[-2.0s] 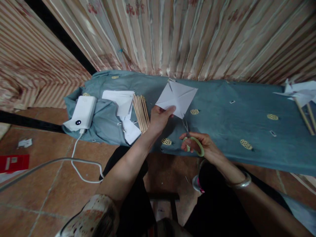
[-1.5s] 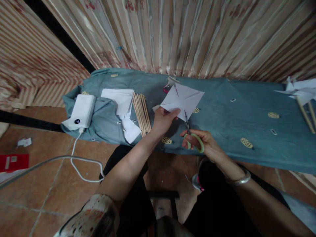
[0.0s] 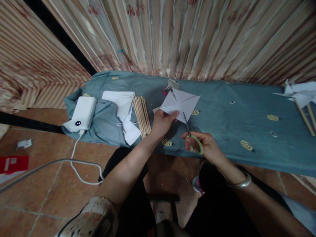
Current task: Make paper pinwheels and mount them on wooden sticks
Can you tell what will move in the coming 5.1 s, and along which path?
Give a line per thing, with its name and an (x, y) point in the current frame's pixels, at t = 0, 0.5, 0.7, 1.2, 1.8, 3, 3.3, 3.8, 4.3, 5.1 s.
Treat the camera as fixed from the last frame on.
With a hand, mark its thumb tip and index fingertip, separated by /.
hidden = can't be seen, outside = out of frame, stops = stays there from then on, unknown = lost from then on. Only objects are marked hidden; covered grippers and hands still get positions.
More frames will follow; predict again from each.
white paper square (pinwheel): (180, 104) (183, 105) (182, 105) (184, 107) (184, 107) (183, 108) (179, 105) (188, 127) (184, 127) (184, 127)
green-handled scissors: (192, 138) (192, 136) (192, 136) (192, 136) (192, 136) (192, 137) (199, 141) (214, 136) (212, 135) (220, 136)
green and white glue stick: hidden hidden hidden (162, 108) (162, 108) (162, 108) (162, 108) (162, 108) (164, 107) (191, 123)
white glue stick cap: (156, 111) (156, 111) (156, 111) (156, 111) (156, 111) (156, 111) (156, 111) (156, 111) (157, 110) (175, 126)
left hand: (179, 111)/(177, 111) (181, 114)/(178, 113) (181, 113)/(178, 113) (182, 115)/(178, 115) (183, 116)/(178, 116) (182, 116)/(178, 115) (178, 114)/(175, 112) (183, 131)/(181, 120) (159, 113)/(158, 104) (181, 131)/(180, 124)
right hand: (184, 138)/(183, 141) (185, 137)/(184, 140) (185, 137)/(183, 140) (185, 137)/(184, 140) (184, 137)/(184, 139) (182, 140)/(183, 139) (193, 145)/(195, 139) (214, 139)/(219, 132) (218, 130)/(220, 125) (186, 124)/(184, 125)

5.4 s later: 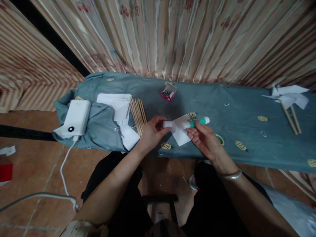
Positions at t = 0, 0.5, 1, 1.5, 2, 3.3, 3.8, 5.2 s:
green and white glue stick: (196, 122) (203, 118) (195, 122) (192, 122) (190, 122) (192, 124) (192, 122) (207, 119)
white glue stick cap: (167, 124) (164, 121) (161, 119) stops
left hand: (172, 129)/(169, 122) (164, 123)/(171, 115) (188, 149)/(187, 136) (187, 150)/(186, 135) (188, 149)/(187, 135) (187, 149)/(187, 136) (187, 149)/(187, 136) (162, 122)/(163, 115)
right hand: (193, 121)/(191, 125) (195, 122)/(195, 123) (188, 128)/(190, 126) (186, 128)/(189, 126) (184, 129)/(187, 128) (187, 131)/(189, 128) (186, 128)/(188, 127) (207, 118)/(204, 120)

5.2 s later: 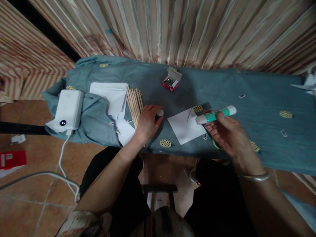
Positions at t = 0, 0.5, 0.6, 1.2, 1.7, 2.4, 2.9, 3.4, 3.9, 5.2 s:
green and white glue stick: (216, 115) (202, 118) (201, 119) (198, 122) (195, 124) (163, 107) stops
white glue stick cap: (160, 113) (175, 119) (176, 119) (178, 122) (178, 126) (161, 117) (151, 112) stops
left hand: (161, 116)/(163, 109) (180, 125)/(177, 117) (181, 126)/(177, 117) (182, 127)/(180, 119) (185, 131)/(184, 123) (165, 124)/(170, 115) (178, 136)/(181, 134) (186, 144)/(186, 143) (186, 145)/(191, 141) (185, 141)/(190, 139)
right hand: (215, 114)/(212, 116) (202, 120)/(204, 116) (201, 120)/(203, 116) (196, 123)/(198, 120) (193, 123)/(193, 127) (197, 140)/(190, 133) (201, 141)/(193, 132) (193, 148)/(191, 143) (193, 140)/(192, 142) (193, 140)/(191, 140)

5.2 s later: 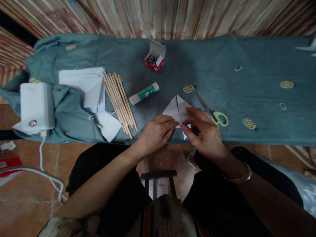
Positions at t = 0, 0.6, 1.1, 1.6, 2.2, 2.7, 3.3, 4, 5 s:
white paper square (pinwheel): (179, 114) (178, 114) (178, 114) (174, 112) (174, 112) (175, 116) (174, 116) stops
left hand: (175, 128)/(180, 125) (175, 128)/(180, 126) (176, 129)/(178, 127) (163, 116)/(166, 116) (174, 130)/(174, 128) (170, 136)/(173, 133) (170, 135)/(173, 132) stops
right hand: (184, 125)/(182, 126) (185, 127)/(174, 121) (191, 126)/(179, 113) (193, 129)/(182, 121) (190, 133)/(180, 124) (182, 137)/(180, 134) (178, 130)/(176, 130) (177, 126)/(174, 127) (180, 128)/(169, 124)

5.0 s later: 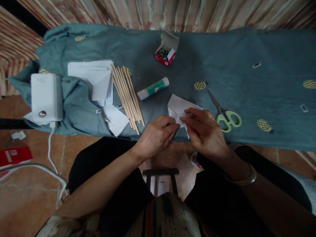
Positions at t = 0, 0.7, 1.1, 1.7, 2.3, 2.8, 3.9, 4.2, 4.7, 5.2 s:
left hand: (177, 130)/(181, 127) (177, 130)/(180, 128) (178, 130)/(181, 127) (168, 118)/(173, 117) (179, 133)/(179, 131) (179, 136)/(178, 134) (177, 134)/(181, 132) (176, 134)/(181, 132) (177, 134)/(181, 131) (176, 131)/(177, 129)
right hand: (189, 126)/(178, 121) (183, 128)/(173, 121) (195, 125)/(185, 111) (201, 127)/(190, 123) (201, 127)/(189, 123) (187, 132)/(183, 132) (185, 126)/(182, 128) (185, 126)/(180, 127) (186, 129)/(177, 123) (185, 129)/(174, 123)

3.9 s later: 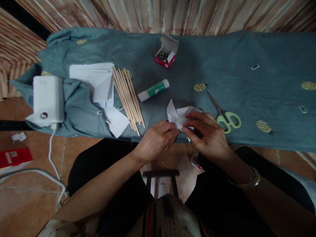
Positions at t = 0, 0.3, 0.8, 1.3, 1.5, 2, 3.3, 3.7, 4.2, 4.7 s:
left hand: (177, 136)/(181, 133) (177, 136)/(181, 133) (177, 135)/(181, 132) (177, 132)/(177, 130) (177, 133)/(177, 131) (172, 127)/(173, 125) (178, 136)/(179, 132) (178, 136)/(179, 133) (178, 139)/(183, 134) (179, 138)/(182, 135)
right hand: (185, 128)/(183, 129) (186, 128)/(181, 128) (187, 130)/(177, 124) (185, 130)/(174, 124) (187, 130)/(174, 124) (199, 119)/(195, 114) (198, 133)/(189, 128) (192, 132)/(186, 129) (186, 128)/(182, 127) (186, 128)/(182, 129)

